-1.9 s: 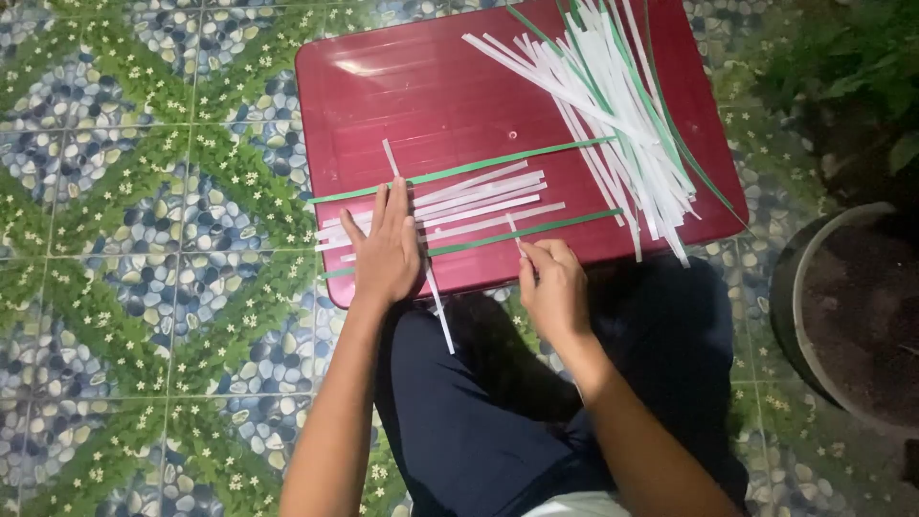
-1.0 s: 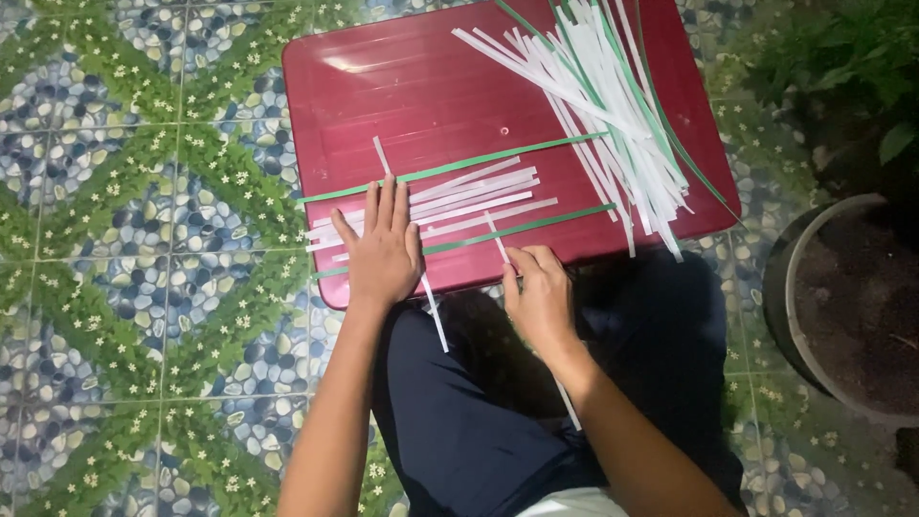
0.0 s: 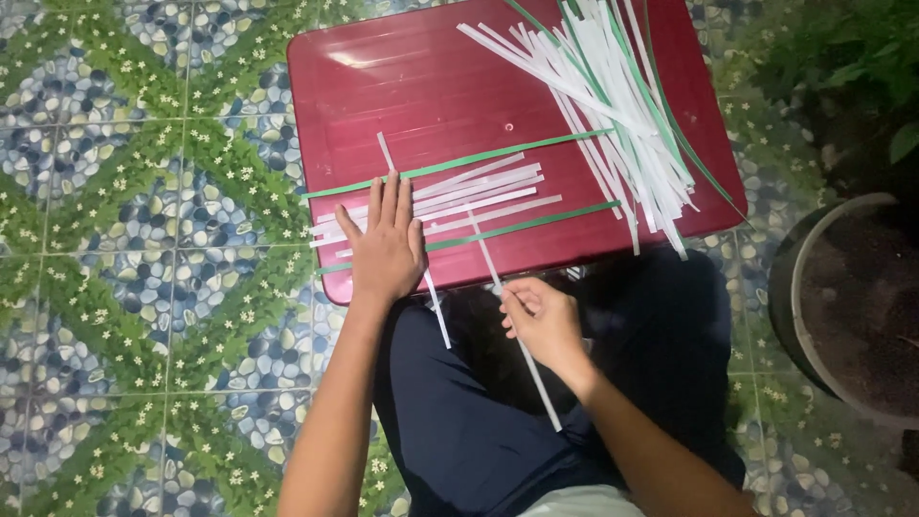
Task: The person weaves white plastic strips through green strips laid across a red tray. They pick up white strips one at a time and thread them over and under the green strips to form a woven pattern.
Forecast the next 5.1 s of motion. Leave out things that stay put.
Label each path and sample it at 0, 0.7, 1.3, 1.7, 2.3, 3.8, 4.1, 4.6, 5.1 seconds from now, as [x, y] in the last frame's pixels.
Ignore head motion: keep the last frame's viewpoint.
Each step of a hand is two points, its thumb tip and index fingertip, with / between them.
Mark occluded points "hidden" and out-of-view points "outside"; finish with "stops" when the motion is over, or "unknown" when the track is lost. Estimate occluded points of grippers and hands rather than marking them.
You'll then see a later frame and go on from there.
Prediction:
white plastic weaving strip: [514, 317] [484, 327] [510, 326] [556, 344] [581, 326] [513, 317] [516, 317] [500, 318] [489, 319]
left hand: [416, 220]/[409, 180] [410, 215]/[408, 178] [414, 215]/[409, 178] [420, 218]/[410, 178] [421, 219]/[411, 179] [420, 219]/[413, 179] [420, 219]/[412, 180] [424, 221]/[433, 186] [425, 223]/[438, 192]
right hand: [505, 299]/[504, 294] [476, 303]/[474, 299] [505, 309]/[500, 306] [549, 332]/[544, 325] [562, 295]/[557, 278] [499, 295]/[489, 278] [507, 294]/[497, 275] [491, 297]/[482, 276] [482, 298]/[474, 274]

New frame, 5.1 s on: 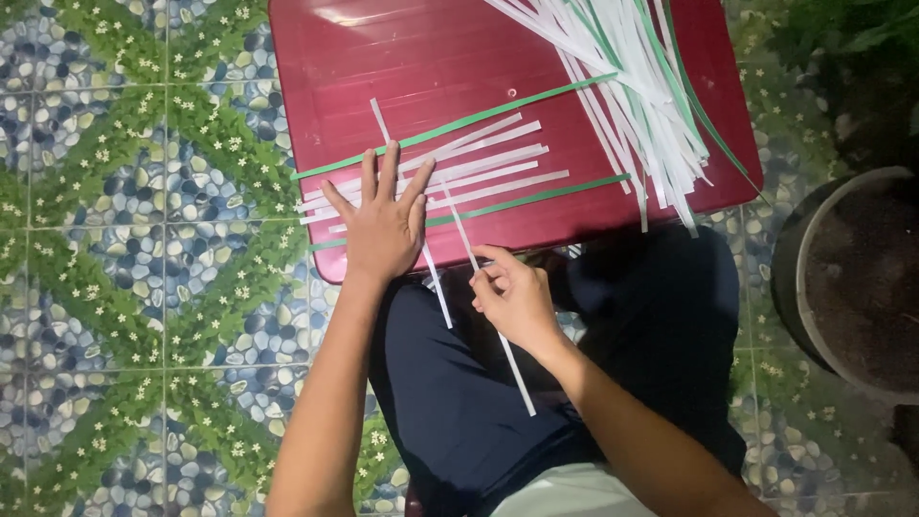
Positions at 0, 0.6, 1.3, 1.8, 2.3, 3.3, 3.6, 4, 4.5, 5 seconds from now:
white plastic weaving strip: [488, 299] [487, 295] [487, 295] [487, 295] [523, 267] [495, 292] [496, 285] [491, 277] [483, 274] [475, 273]
left hand: [421, 198]/[435, 164] [420, 197]/[434, 164] [420, 196]/[432, 164] [419, 195]/[431, 162] [418, 196]/[432, 163] [420, 196]/[432, 162] [419, 196]/[431, 162] [419, 195]/[430, 161] [420, 196]/[405, 152] [420, 194]/[415, 158]
right hand: [481, 277]/[473, 252] [530, 202]/[527, 195] [549, 159]/[550, 151] [521, 155]/[528, 139] [445, 194]/[452, 166] [460, 178]/[467, 151] [457, 186]/[484, 134] [482, 284]/[500, 277] [485, 293]/[482, 292] [476, 285]/[471, 289]

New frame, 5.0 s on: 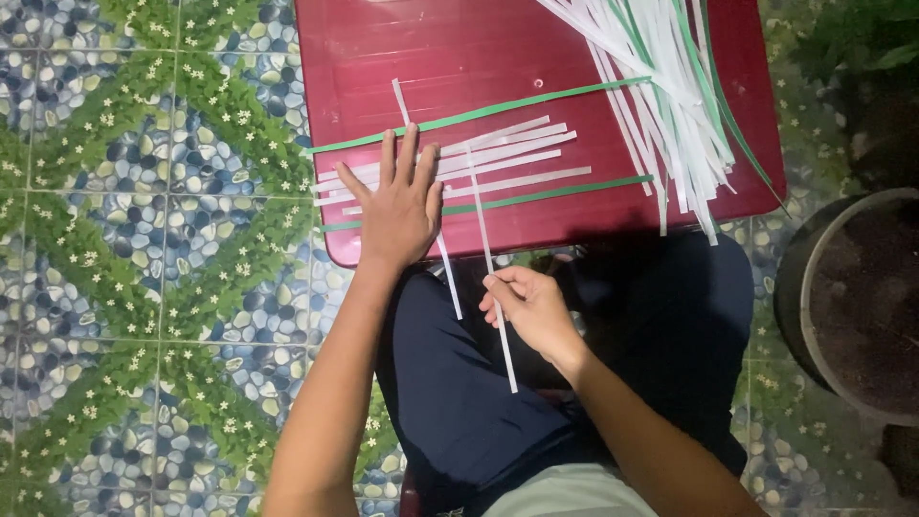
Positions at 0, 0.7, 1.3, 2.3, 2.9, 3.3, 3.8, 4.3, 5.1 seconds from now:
right hand: [489, 279]/[484, 282] [506, 293]/[503, 285] [494, 168]/[474, 152] [495, 159]/[475, 135] [490, 163]/[477, 152] [501, 293]/[511, 292] [497, 284]/[490, 288] stops

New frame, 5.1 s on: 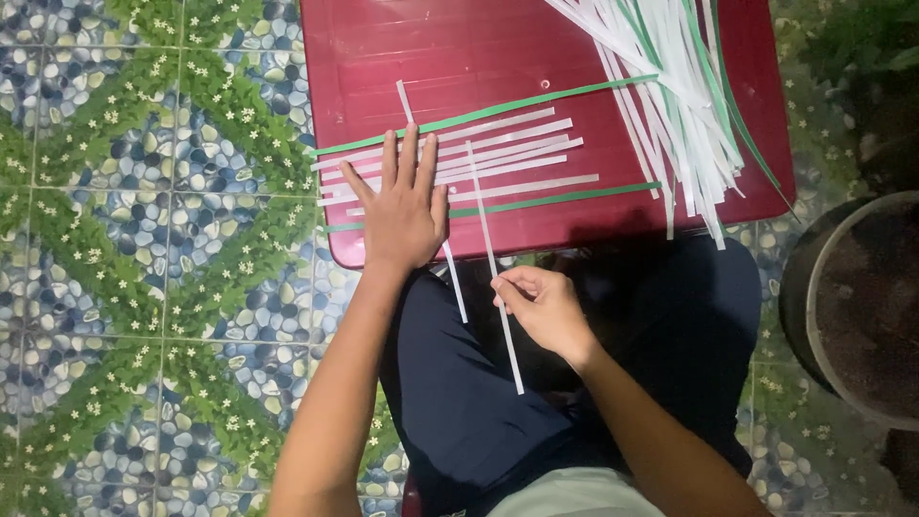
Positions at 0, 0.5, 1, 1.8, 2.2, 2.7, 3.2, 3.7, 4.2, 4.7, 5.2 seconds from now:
right hand: [500, 284]/[491, 283] [499, 289]/[493, 288] [498, 289]/[491, 289] [508, 291]/[509, 283] [512, 205]/[514, 200] [500, 157]/[493, 149] [494, 141]/[493, 154] [492, 147]/[491, 155] [488, 145]/[487, 152] [492, 142]/[482, 138] [492, 133]/[482, 139]

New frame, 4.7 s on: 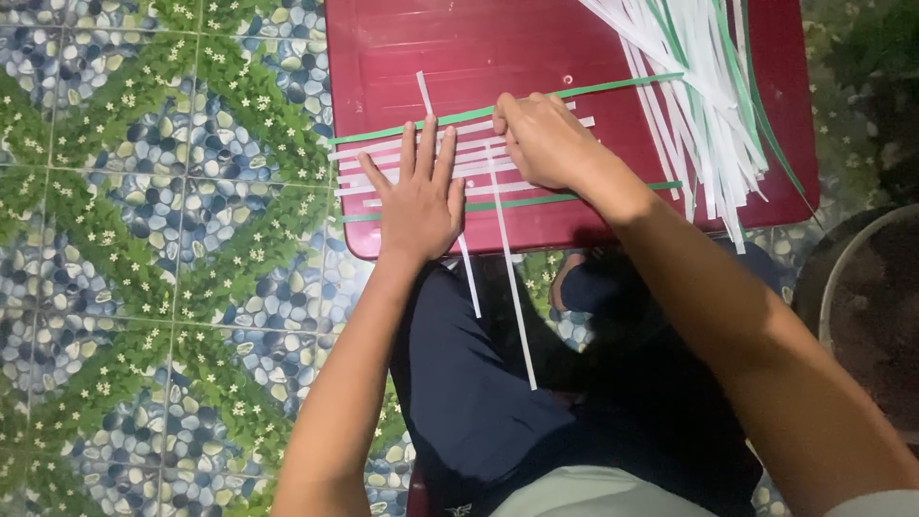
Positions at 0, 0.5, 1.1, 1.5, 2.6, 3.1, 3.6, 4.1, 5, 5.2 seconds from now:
white plastic weaving strip: [510, 264] [510, 264] [532, 262] [542, 259] [596, 220] [579, 233] [578, 231] [532, 247] [497, 246] [496, 245]
right hand: [512, 135]/[503, 130] [513, 125]/[502, 132] [488, 143]/[493, 142] [493, 146]/[493, 137] [502, 143]/[509, 142] [520, 145]/[511, 128] [580, 247]/[592, 229] [531, 257]/[534, 242] [494, 262]/[495, 244] [494, 262]/[497, 244]

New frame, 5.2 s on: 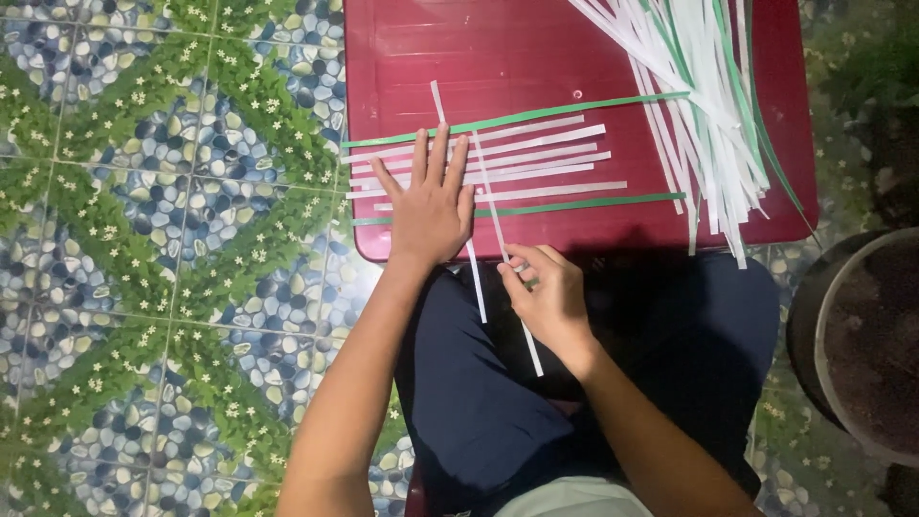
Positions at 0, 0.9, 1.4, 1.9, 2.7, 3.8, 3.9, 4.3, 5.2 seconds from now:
white plastic weaving strip: [505, 253] [505, 255] [505, 257] [504, 255] [509, 252] [506, 245] [498, 237] [494, 216] [479, 209]
long green plastic strip: [514, 116] [516, 117] [522, 115] [519, 113] [520, 114] [505, 100] stops
right hand: [503, 270]/[506, 251] [509, 121]/[508, 102] [489, 136]/[495, 115] [478, 137]/[494, 114] [474, 129]/[498, 116] [514, 295]/[514, 266] [507, 288]/[506, 259] [503, 266]/[500, 241] [485, 262]/[481, 238]

